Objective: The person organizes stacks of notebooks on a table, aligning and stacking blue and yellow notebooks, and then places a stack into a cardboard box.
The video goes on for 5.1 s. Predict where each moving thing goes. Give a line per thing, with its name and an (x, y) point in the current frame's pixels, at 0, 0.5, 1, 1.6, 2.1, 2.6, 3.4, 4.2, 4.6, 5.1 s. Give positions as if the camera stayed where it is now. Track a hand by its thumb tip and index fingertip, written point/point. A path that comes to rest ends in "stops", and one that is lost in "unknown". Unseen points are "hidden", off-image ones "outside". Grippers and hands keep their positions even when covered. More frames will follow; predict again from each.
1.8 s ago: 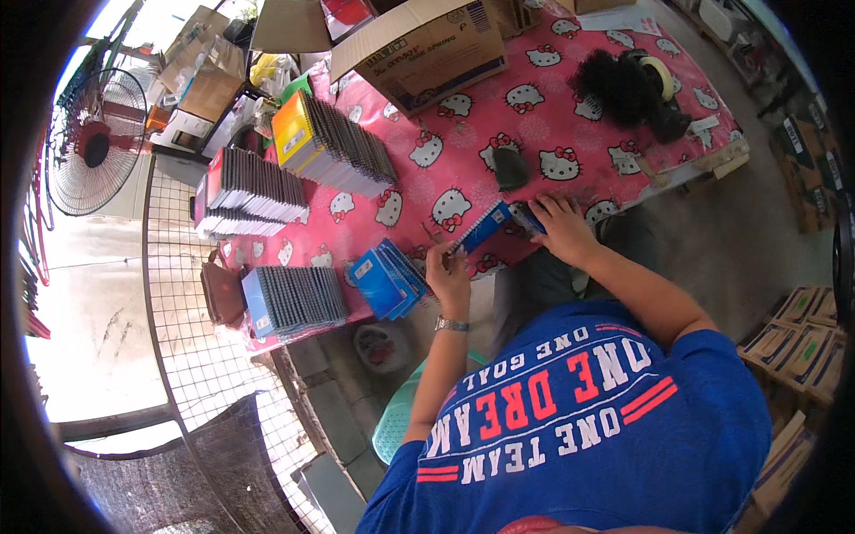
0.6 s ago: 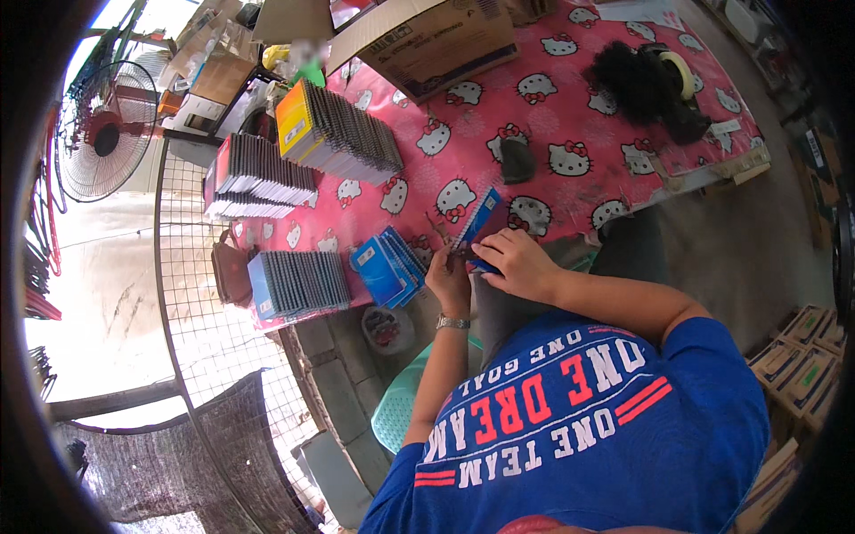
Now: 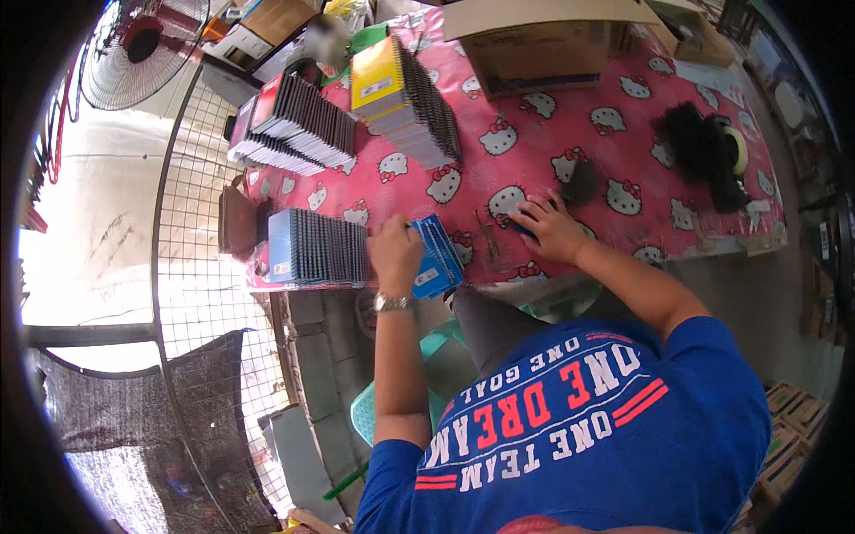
blue-handled cutting pliers: (521, 228) (532, 234) (540, 242) (527, 223) stops
blue spiral notebook: (426, 256) (425, 250) (425, 250) (425, 250) (444, 260) (339, 255) (233, 73) (249, 94) (256, 217) (282, 226)
small stack of blue spiral notebooks: (436, 262) (436, 262) (436, 262) (436, 262) (444, 270) (346, 268) (233, 77) (246, 92) (264, 218) (296, 227)
left hand: (407, 238)/(406, 221) (485, 345)/(487, 344) (461, 341)/(473, 344) (380, 271)/(396, 271) (426, 267)/(434, 263) (339, 282)/(318, 243) (231, 82)/(220, 63) (254, 108)/(252, 90) (247, 225)/(254, 225) (267, 241)/(274, 227)
right hand: (527, 240)/(514, 215) (538, 248)/(527, 218) (544, 254)/(531, 226) (515, 239)/(508, 204) (454, 255)/(452, 259) (349, 275)/(352, 209) (245, 84)/(253, 36) (261, 102)/(263, 63) (247, 221)/(276, 213) (347, 210)/(356, 192)

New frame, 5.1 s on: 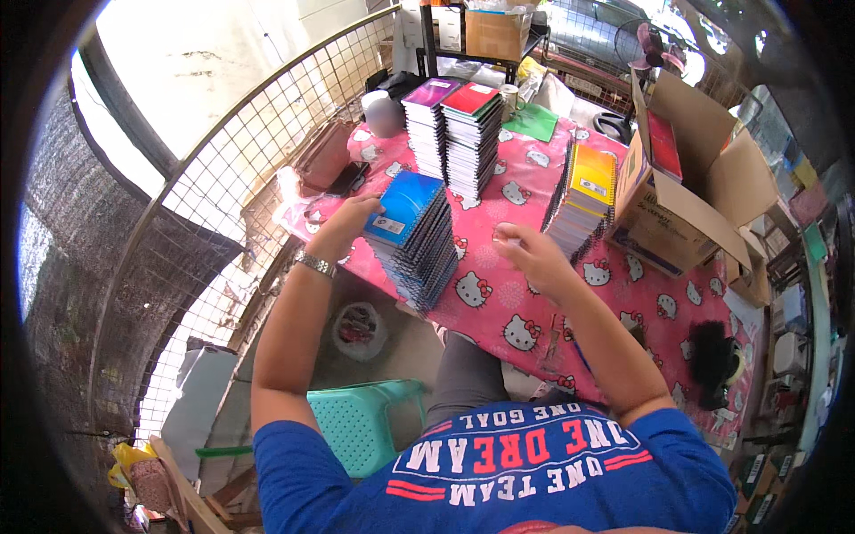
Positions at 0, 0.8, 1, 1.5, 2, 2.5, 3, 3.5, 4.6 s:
blue-handled cutting pliers: (580, 354) (527, 281) (519, 275) (464, 258) (426, 242) (421, 245) (426, 250) (427, 255) (435, 259)
left hand: (380, 207)/(388, 200) (401, 262)/(386, 263) (385, 261)/(378, 270) (344, 275)/(361, 279) (391, 261)/(387, 262) (375, 262)/(382, 266) (391, 268)/(387, 266) (388, 271)/(385, 267) (401, 279)/(396, 275)
right hand: (498, 248)/(498, 237) (534, 298)/(529, 276) (518, 290)/(518, 272) (475, 272)/(470, 251) (443, 241)/(436, 225) (441, 248)/(439, 244) (440, 249)/(441, 247) stops

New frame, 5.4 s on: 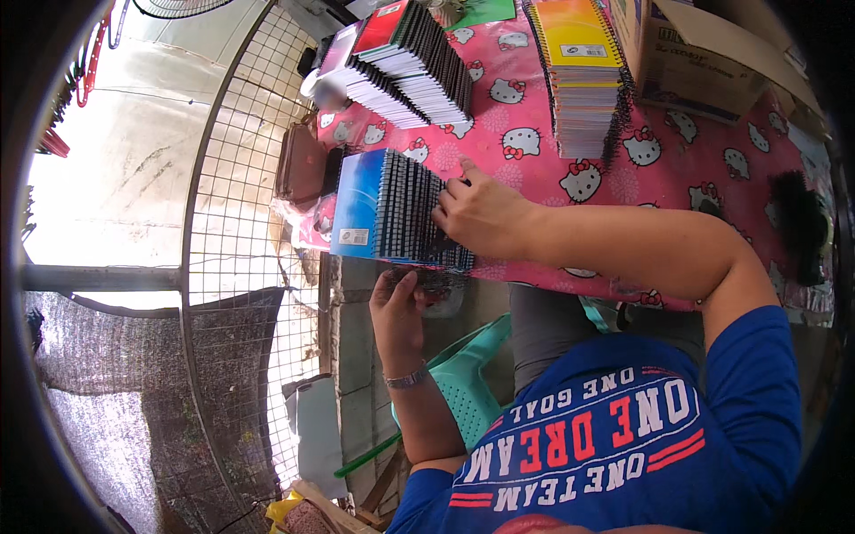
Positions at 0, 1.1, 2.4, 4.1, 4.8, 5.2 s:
blue-handled cutting pliers: (442, 242) (448, 247) (463, 251) (469, 256) stops
left hand: (415, 272)/(409, 271) (428, 273)/(419, 266) (440, 275)/(422, 269) (455, 276)/(432, 268) (458, 278)/(437, 269) (463, 278)/(440, 269)
right hand: (452, 225)/(457, 218) (463, 235)/(469, 228) (477, 239)/(480, 234) (487, 248)/(489, 241) (482, 247)/(483, 241) (481, 244)/(485, 240)

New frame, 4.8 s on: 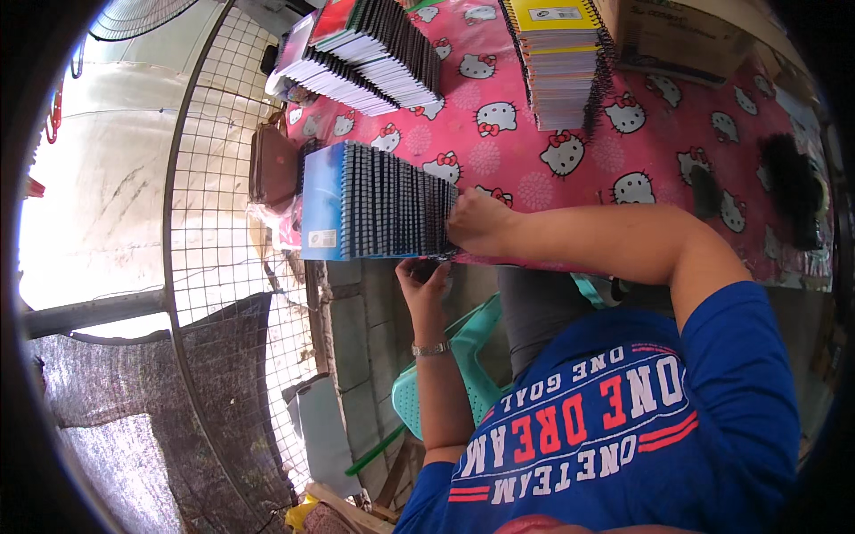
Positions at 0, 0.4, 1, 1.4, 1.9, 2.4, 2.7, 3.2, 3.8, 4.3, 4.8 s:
blue-handled cutting pliers: (452, 246) (455, 246) (459, 246) (462, 246) (466, 246) (467, 245) (465, 250) (505, 237) (502, 233) (435, 221) (410, 246)
left hand: (443, 265)/(420, 258) (448, 264)/(423, 257) (452, 264)/(425, 257) (457, 263)/(429, 254) (454, 263)/(430, 255) (452, 263)/(429, 257) (452, 264)/(429, 258) (432, 304)/(428, 299) (351, 307)/(357, 303) (285, 221)/(283, 209) (370, 210)/(355, 193)
right hand: (464, 231)/(465, 224) (463, 228)/(467, 223) (473, 234)/(478, 231) (476, 236)/(480, 233) (479, 235)/(483, 231) (476, 230)/(480, 227) (477, 238)/(481, 235) (515, 236)/(506, 220) (512, 237)/(501, 217) (450, 244)/(439, 201) (408, 272)/(389, 229)

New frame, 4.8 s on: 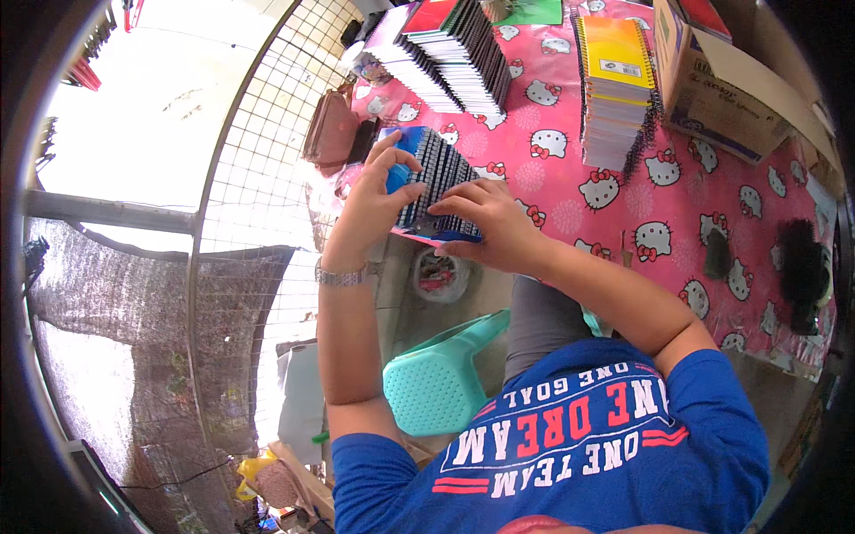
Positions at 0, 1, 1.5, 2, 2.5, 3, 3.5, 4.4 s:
blue-handled cutting pliers: (452, 230) (451, 229) (463, 226) (465, 227) (465, 230) (465, 230) (463, 235) (475, 239)
left hand: (425, 190)/(415, 171) (419, 210)/(418, 174) (420, 210)/(418, 170) stops
right hand: (443, 252)/(438, 210) (445, 247)/(449, 228) (453, 239)/(457, 212) (454, 235)/(460, 211) (457, 255)/(457, 227) (459, 251)/(457, 221) (458, 251)/(460, 241) (468, 247)/(472, 226)

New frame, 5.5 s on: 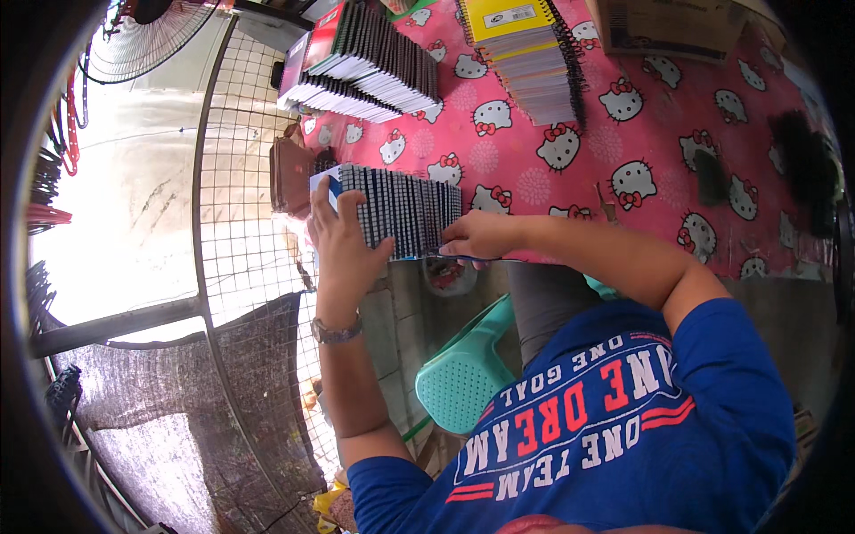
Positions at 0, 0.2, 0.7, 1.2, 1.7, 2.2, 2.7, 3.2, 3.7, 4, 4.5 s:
blue-handled cutting pliers: (454, 255) (452, 244) (457, 238) (458, 247) (464, 240) (462, 249) (466, 239) (480, 249) (469, 238) stops
right hand: (450, 268)/(449, 251) (450, 253)/(446, 231) (453, 256)/(448, 237) (455, 256)/(453, 240) (464, 261)/(458, 243) (460, 263)/(464, 255) (466, 263)/(464, 249) (465, 253)/(462, 240) (467, 254)/(461, 232) (475, 260)/(466, 236) (479, 261)/(465, 236)

